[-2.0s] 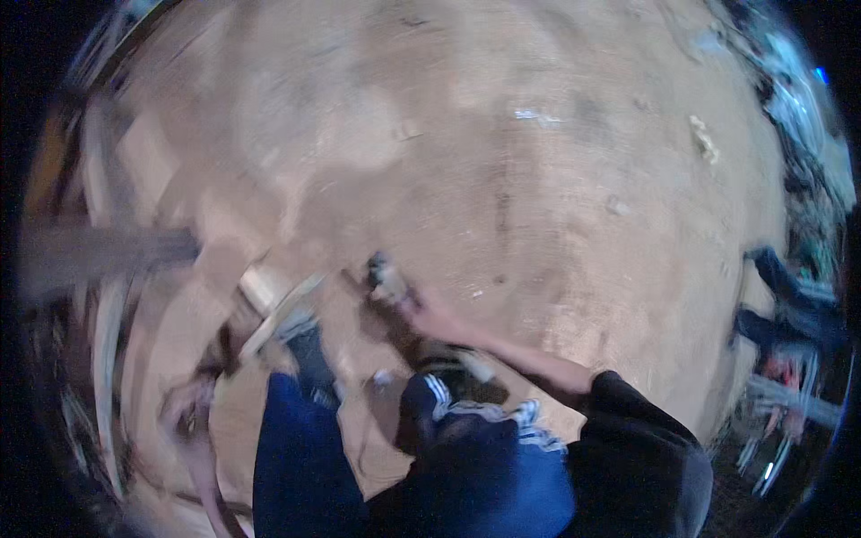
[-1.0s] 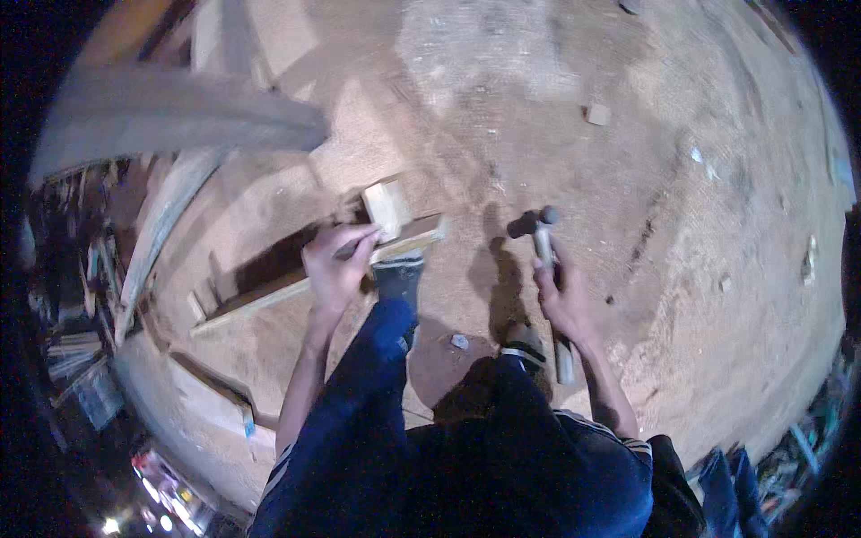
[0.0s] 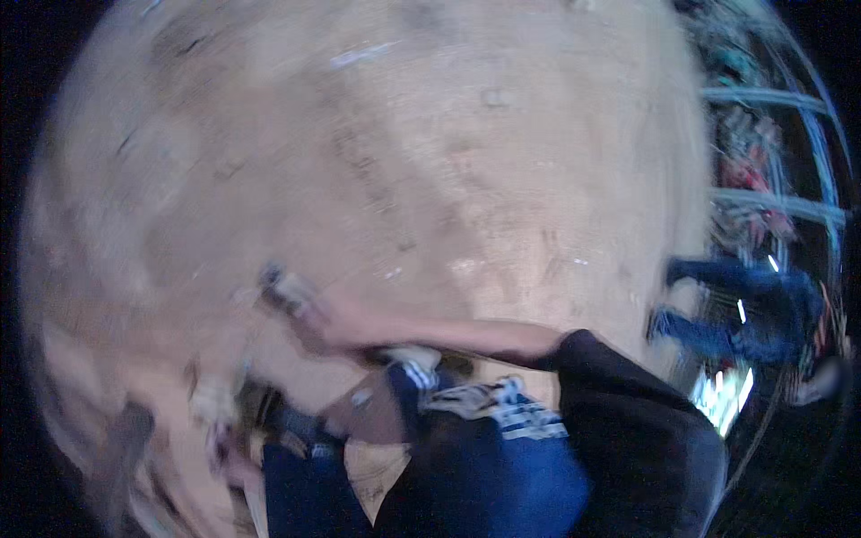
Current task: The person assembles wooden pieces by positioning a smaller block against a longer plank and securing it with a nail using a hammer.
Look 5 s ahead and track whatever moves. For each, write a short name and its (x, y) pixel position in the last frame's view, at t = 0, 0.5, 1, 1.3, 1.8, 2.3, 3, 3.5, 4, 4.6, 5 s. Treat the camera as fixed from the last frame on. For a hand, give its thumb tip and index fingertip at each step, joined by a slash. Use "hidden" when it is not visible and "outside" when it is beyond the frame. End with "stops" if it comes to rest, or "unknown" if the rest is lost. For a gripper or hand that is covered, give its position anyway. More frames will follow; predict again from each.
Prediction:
ball-peen hammer: (296, 299) (312, 311) (315, 304) (316, 297) (312, 304) (228, 387) (214, 398) (217, 401) (215, 406) (217, 411) (211, 414)
left hand: (219, 428)/(211, 422) (229, 423)/(221, 420) (232, 426)/(221, 421) (232, 426)/(222, 421) (233, 423)/(222, 419) (233, 417)/(230, 415) stops
right hand: (304, 318)/(307, 305) (310, 327)/(304, 298) (314, 317)/(306, 287) (315, 310)/(308, 283) (313, 318)/(303, 290) (245, 398)/(209, 379) (229, 406)/(215, 390) (236, 399)/(213, 392) (232, 407)/(208, 396) (237, 409)/(210, 404) (229, 416)/(204, 409)

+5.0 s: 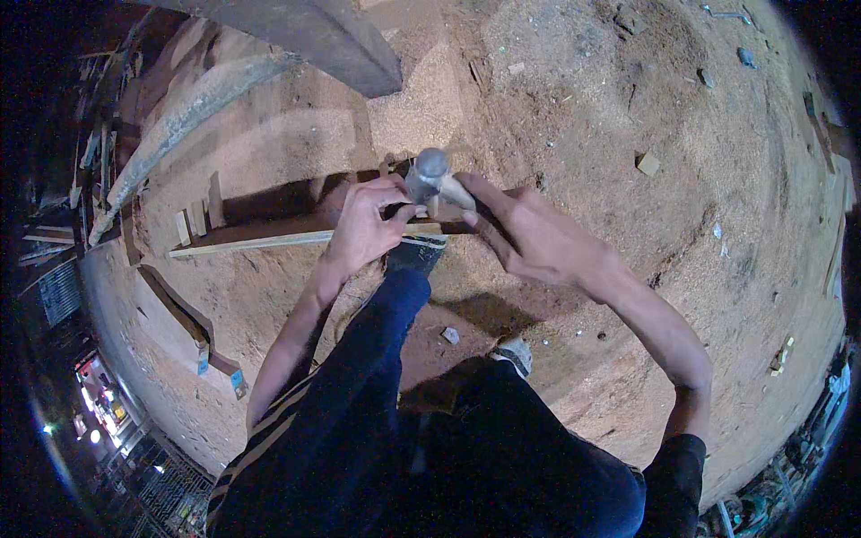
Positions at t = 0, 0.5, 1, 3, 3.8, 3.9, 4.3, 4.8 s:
ball-peen hammer: (457, 194) (451, 197) (450, 193) (498, 189) (533, 197) (531, 195) (491, 191) (483, 183)
right hand: (470, 222)/(457, 183) (474, 225)/(462, 193) (479, 222)/(462, 187) (502, 211)/(499, 185) (521, 200)/(521, 193) (521, 200)/(521, 189) (486, 201)/(488, 179) (479, 196)/(481, 175)

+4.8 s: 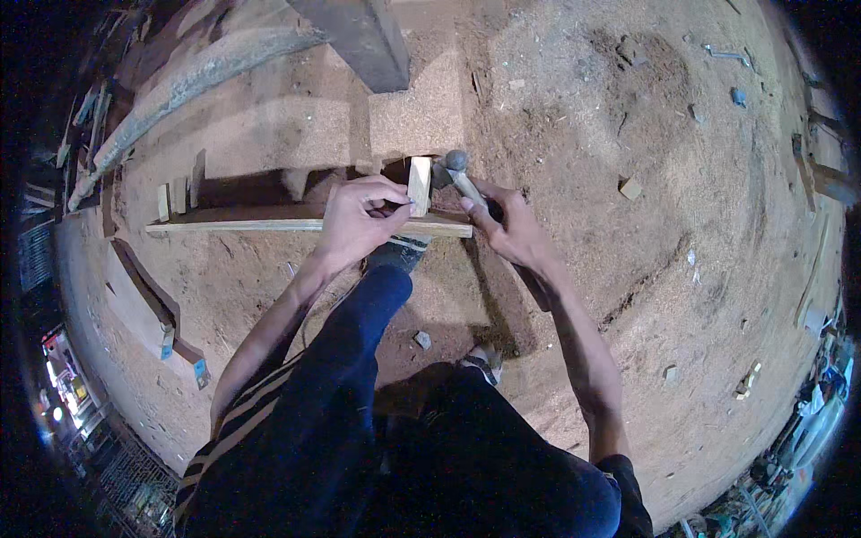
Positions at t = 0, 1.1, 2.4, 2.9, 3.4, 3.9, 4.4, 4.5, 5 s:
ball-peen hammer: (471, 191) (467, 192) (464, 191) (464, 191) (475, 190) (494, 204) (528, 236) (533, 242) (532, 253)
left hand: (409, 206)/(408, 201) (409, 207)/(410, 200) (410, 206)/(409, 200) (409, 206)/(409, 199) (404, 201)/(405, 196) (397, 185)/(383, 195) (425, 178)/(393, 152) (423, 178)/(395, 152) (420, 183)/(384, 160)
right hand: (466, 203)/(469, 184) (470, 208)/(470, 196) (469, 207)/(468, 187) (471, 209)/(466, 191) (470, 206)/(474, 181) (486, 210)/(491, 196) (515, 237)/(524, 230) (521, 244)/(528, 238) (522, 255)/(529, 248)

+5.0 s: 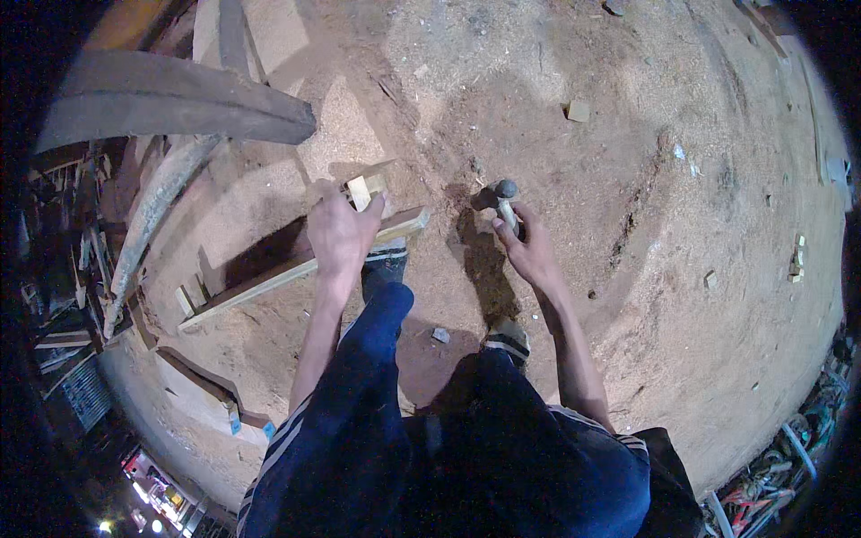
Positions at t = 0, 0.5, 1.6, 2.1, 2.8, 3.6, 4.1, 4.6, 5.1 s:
ball-peen hammer: (507, 215) (504, 222) (519, 243) (475, 224) (462, 191) (494, 244) (520, 239) (514, 247) (518, 240)
left hand: (373, 197)/(335, 192) (372, 196)/(345, 190) (313, 207)/(316, 224) (338, 215)/(338, 215) (335, 207)/(335, 204) (339, 219)/(335, 213) (356, 222)/(356, 213) stops
right hand: (496, 222)/(504, 212) (492, 231)/(501, 218) (504, 251)/(512, 236) (434, 244)/(459, 218) (418, 222)/(448, 188) (452, 258)/(481, 245) (480, 249)/(507, 241) (475, 257)/(501, 251) (481, 248)/(507, 248)

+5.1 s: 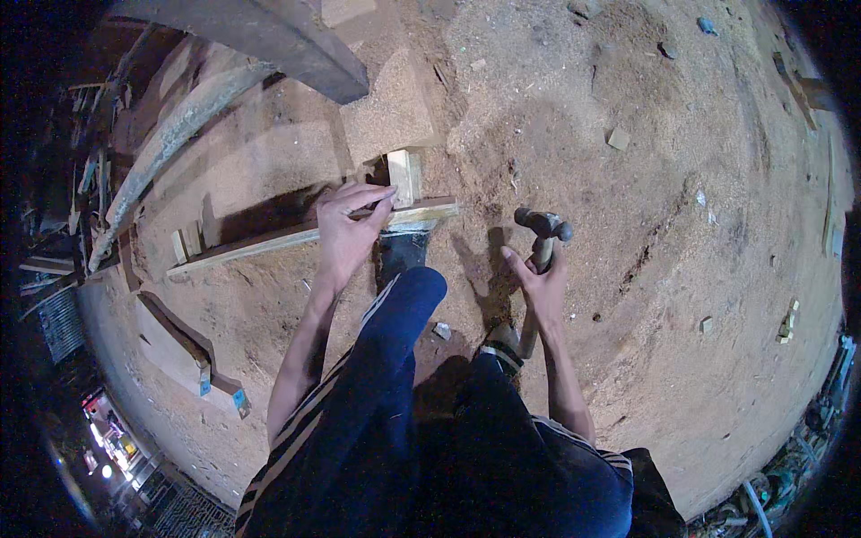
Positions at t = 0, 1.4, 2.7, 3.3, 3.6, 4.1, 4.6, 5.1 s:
ball-peen hammer: (543, 250) (543, 253) (437, 169) (434, 169) (426, 165) (423, 174) (493, 173) (489, 163)
right hand: (506, 250)/(531, 256) (509, 252)/(528, 252) (447, 194)/(433, 166) (447, 196)/(434, 163) (445, 197)/(425, 160) (441, 194)/(425, 170) (501, 178)/(491, 167) (491, 173)/(469, 154)

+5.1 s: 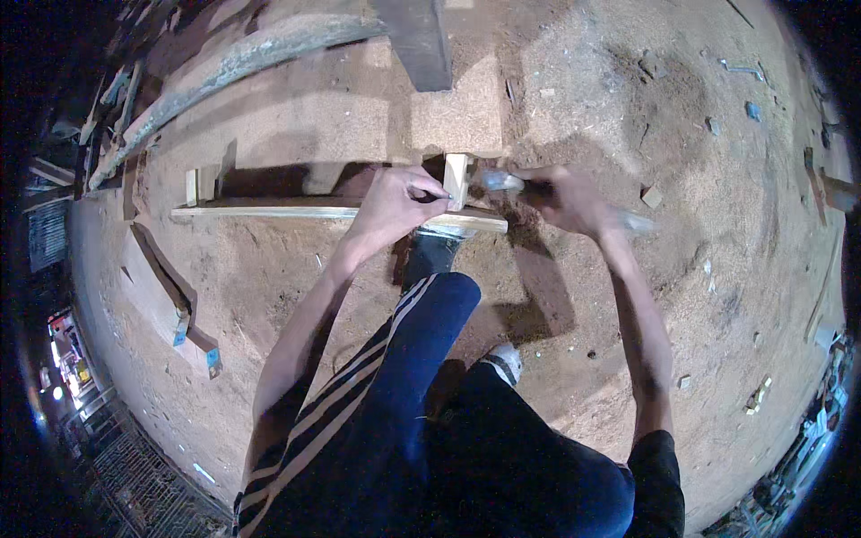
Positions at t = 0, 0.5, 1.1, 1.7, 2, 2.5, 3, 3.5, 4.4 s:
ball-peen hammer: (531, 187) (547, 191) (513, 200) (521, 194) (567, 239) (569, 273) (573, 272) (569, 274) (559, 273)
small metal nail: (449, 199) (449, 199) (447, 200) (448, 188) hidden hidden hidden (514, 176) (439, 186)
left hand: (445, 204)/(445, 194) (443, 204)/(443, 194) (441, 204)/(441, 197) (440, 196)/(440, 188) (472, 194)/(478, 186) (475, 193)/(476, 193) (489, 196)/(492, 196) (508, 176)/(513, 173) (436, 185)/(437, 175)
right hand: (532, 196)/(515, 173) (537, 205)/(529, 182) (505, 210)/(500, 188) (512, 203)/(508, 191) (551, 235)/(557, 231) (559, 267)/(563, 267) (561, 269)/(564, 270) (556, 271)/(560, 266) (542, 269)/(548, 265)

